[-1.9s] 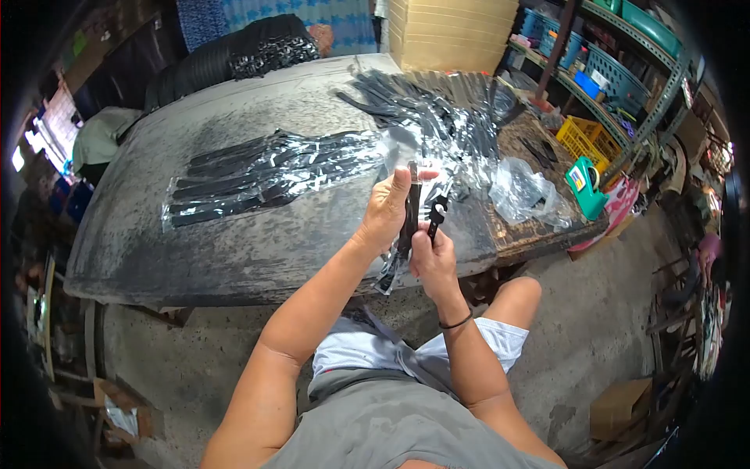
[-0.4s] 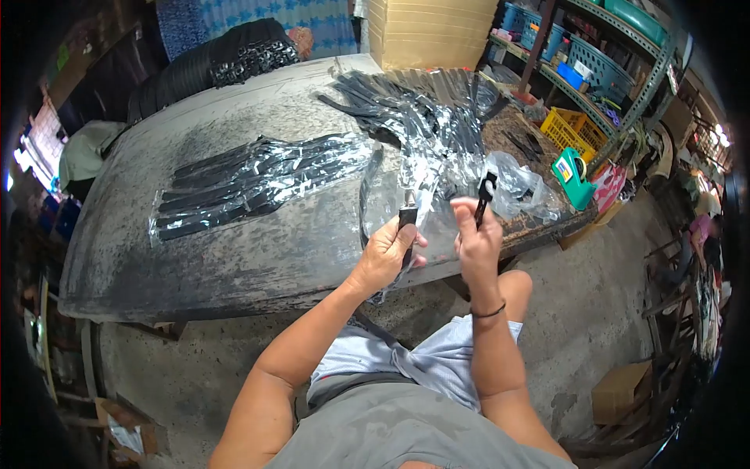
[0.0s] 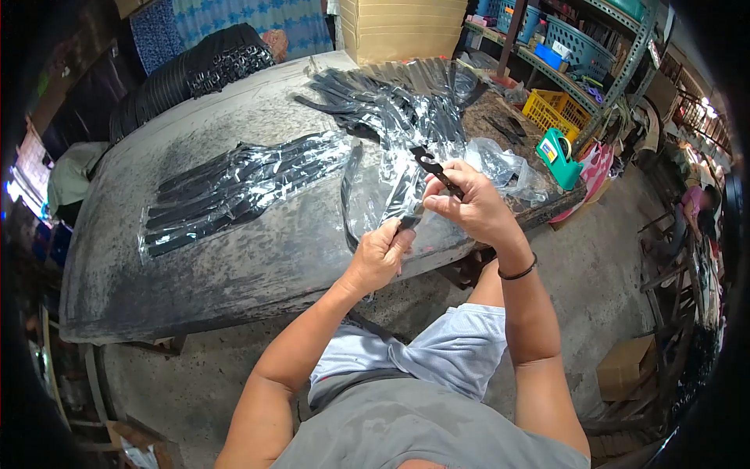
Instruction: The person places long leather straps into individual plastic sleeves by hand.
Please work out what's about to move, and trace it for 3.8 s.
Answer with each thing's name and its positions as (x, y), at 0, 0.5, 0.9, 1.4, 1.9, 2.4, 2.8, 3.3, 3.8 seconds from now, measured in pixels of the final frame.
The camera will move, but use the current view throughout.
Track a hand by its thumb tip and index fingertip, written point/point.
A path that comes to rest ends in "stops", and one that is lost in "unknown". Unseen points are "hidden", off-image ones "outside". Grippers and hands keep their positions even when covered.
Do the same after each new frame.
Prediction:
black leather belt in clear sleeve: (373, 252) (365, 291) (366, 289) (374, 288) (365, 257) (369, 254) (370, 263) (375, 264) (382, 257)
black plastic belt hanger: (437, 171) (424, 185) (455, 161) (444, 169) (440, 221) (427, 242) (432, 254) (432, 264) (444, 251)
left hand: (411, 233)/(411, 233) (415, 222)/(411, 200) (421, 219)/(427, 205) (422, 210)/(430, 210) (423, 223)/(424, 201) (431, 252)/(441, 246) (446, 278)/(442, 261) (424, 279)/(434, 268) (422, 271)/(424, 267)
right hand: (427, 204)/(430, 195) (425, 213)/(424, 202) (436, 191)/(436, 190) (450, 196)/(448, 194) (459, 228)/(465, 225) (435, 245)/(440, 236) (478, 249)/(457, 243) (436, 236)/(428, 251) (442, 236)/(445, 245)

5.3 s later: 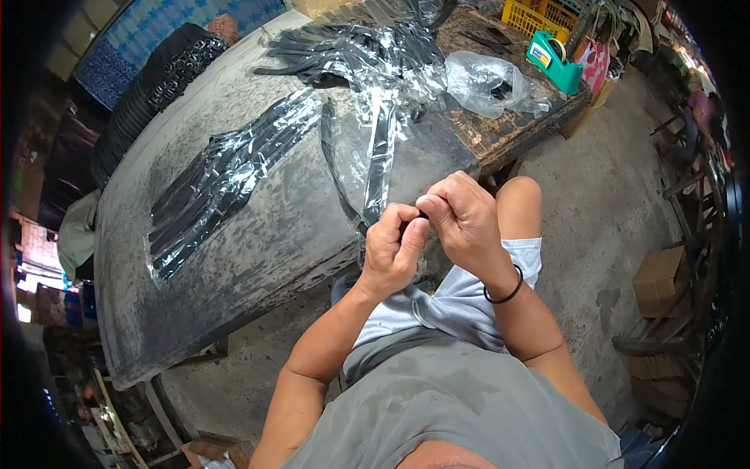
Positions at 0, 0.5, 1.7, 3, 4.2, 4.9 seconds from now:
black leather belt in clear sleeve: (366, 225) (368, 217) (351, 212) (387, 301) (242, 207) (207, 214)
black plastic belt hanger: (427, 211) (435, 195) (446, 195) (545, 145) (462, 0) hidden
left hand: (422, 222)/(419, 220) (435, 217)/(419, 193) (427, 219)/(414, 194) (441, 340)/(476, 292) (208, 305)/(208, 285) (186, 243)/(166, 244)
right hand: (420, 202)/(430, 202) (439, 166)/(445, 182) (435, 187)/(443, 204) (568, 115)/(546, 122) outside (281, 143)/(273, 127)

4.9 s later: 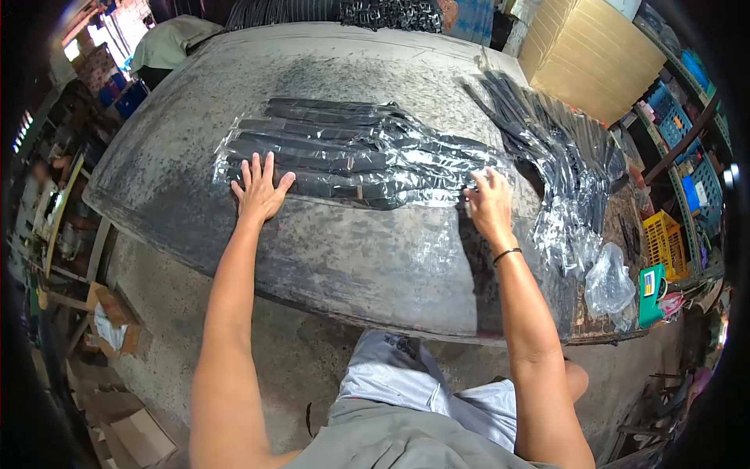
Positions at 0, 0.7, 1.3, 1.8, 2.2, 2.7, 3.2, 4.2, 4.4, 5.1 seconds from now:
black leather belt in clear sleeve: (361, 190) (362, 192) (396, 198) stops
black leather belt in clear sleeve: hidden hidden hidden hidden hidden hidden (580, 193) (554, 306) (548, 317) (550, 336)
black plastic belt hanger: hidden hidden hidden hidden hidden hidden (631, 295) (556, 321) (546, 329) (564, 339)
crumpled clear plastic bag: (608, 281) (608, 281) (610, 285) (599, 278) (602, 281) (607, 288) (616, 287) (621, 304) stops
left hand: (292, 177)/(267, 154) (290, 174)/(263, 154) (287, 177)/(270, 151) (402, 264)/(396, 225) (475, 290)/(481, 256) (584, 219)/(592, 218) (582, 189)/(586, 190) (559, 307)/(561, 273) (564, 307)/(567, 280) (569, 317)/(576, 291)
right hand: (470, 192)/(477, 173) (487, 197)/(486, 173) (640, 310)/(636, 306) (599, 282)/(607, 280) (612, 289)/(609, 289) (613, 301)/(619, 296) (621, 293)/(624, 290) (558, 327)/(557, 317) (535, 328)/(536, 319) (551, 333)/(546, 334)

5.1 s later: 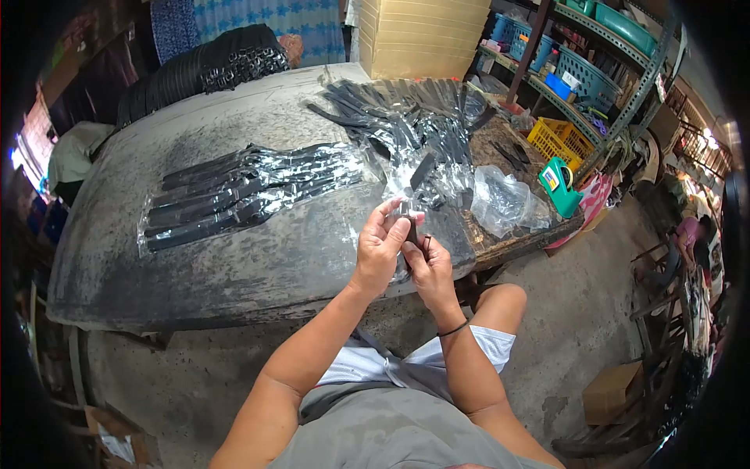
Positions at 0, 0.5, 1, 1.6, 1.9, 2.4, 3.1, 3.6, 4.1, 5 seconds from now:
black leather belt in clear sleeve: (404, 246) (400, 256) (407, 265) (401, 262) (401, 261) (405, 259) (401, 260) (403, 262) (405, 252) (392, 248)
black plastic belt hanger: (427, 245) (431, 248) (436, 245) (438, 250) (438, 249) (441, 238) (440, 242) (441, 241) (438, 243) (472, 234)
left hand: (403, 220)/(402, 199) (397, 205)/(406, 201) (412, 221)/(413, 219) (404, 217)/(408, 212) (410, 219)/(410, 215) (415, 218)/(417, 222) (414, 215)/(410, 210) (416, 219)/(409, 220) (424, 230)/(422, 234) (439, 234)/(443, 228)
right hand: (407, 245)/(405, 248) (412, 245)/(409, 250) (417, 243)/(409, 245) (417, 244)/(410, 243) (417, 242)/(410, 241) (419, 232)/(414, 238) (420, 235)/(414, 240) (421, 237)/(414, 240) (423, 241)/(416, 239) (452, 237)/(450, 235)

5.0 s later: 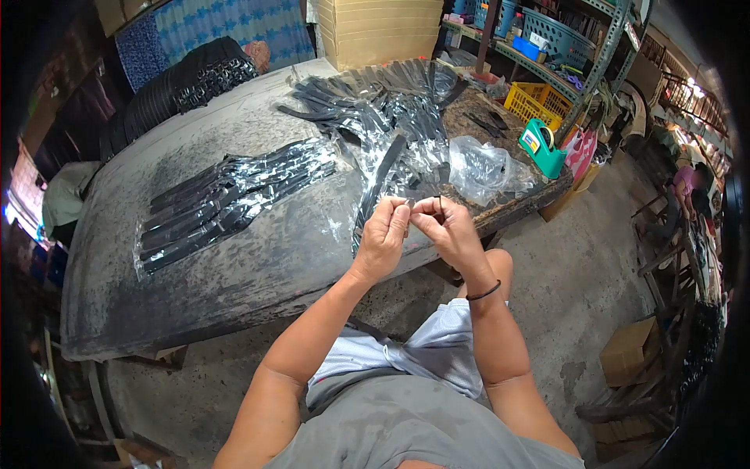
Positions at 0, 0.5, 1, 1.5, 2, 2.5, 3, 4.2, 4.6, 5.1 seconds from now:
black leather belt in clear sleeve: (360, 232) (355, 235) (353, 229) (358, 226) (355, 232) (352, 235) (354, 238) (363, 247) stops
black plastic belt hanger: (439, 206) (452, 188) (443, 180) (475, 188) (470, 179) (439, 195) (423, 213) (440, 234) (441, 237) (439, 241)
left hand: (405, 211)/(410, 205) (415, 220)/(410, 222) (417, 198)/(418, 180) (413, 211)/(420, 205) (414, 214)/(418, 205) (413, 216)/(416, 202) (418, 222)/(426, 210) (422, 250)/(430, 236) (420, 251)/(425, 243) (422, 252)/(426, 242)
right hand: (419, 212)/(417, 210) (431, 194)/(430, 195) (422, 188)/(422, 189) (496, 156)/(443, 154) (484, 162)/(461, 176) (427, 194)/(428, 190) (412, 219)/(411, 210) (440, 222)/(444, 228) (437, 227)/(441, 232) (431, 244)/(435, 241)

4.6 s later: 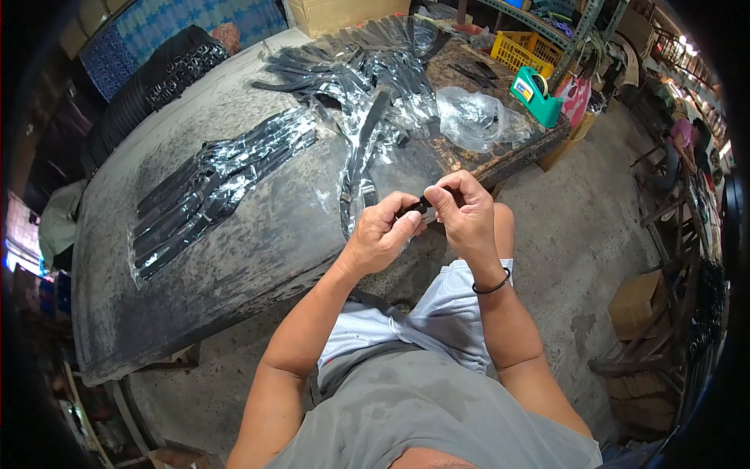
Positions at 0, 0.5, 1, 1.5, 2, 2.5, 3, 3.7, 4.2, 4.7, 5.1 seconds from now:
black leather belt in clear sleeve: (350, 219) (350, 225) (347, 230) (345, 228) (343, 232) (344, 228) (353, 221) (349, 212) (351, 210) (365, 185) (366, 195)
black plastic belt hanger: (436, 199) (435, 203) (437, 210) (443, 192) (442, 207) (438, 202) (434, 203) (453, 195) (454, 182) (447, 182) (437, 196)
left hand: (414, 216)/(420, 207) (417, 217)/(420, 206) (417, 218)/(418, 209) (428, 220)/(419, 195) (425, 229)/(418, 212) (421, 218)/(417, 198) (424, 226)/(418, 208) (427, 230)/(420, 210) (424, 206)/(423, 214) (420, 198)/(418, 177) (423, 207)/(419, 195)
right hand: (430, 188)/(435, 193) (425, 207)/(430, 204) (430, 210)/(435, 210) (438, 178)/(449, 195) (433, 195)/(440, 212) (433, 193)/(431, 208) (430, 198)/(431, 209) (449, 184)/(453, 206) (449, 171)/(454, 193) (442, 170)/(441, 197) (434, 182)/(433, 201)

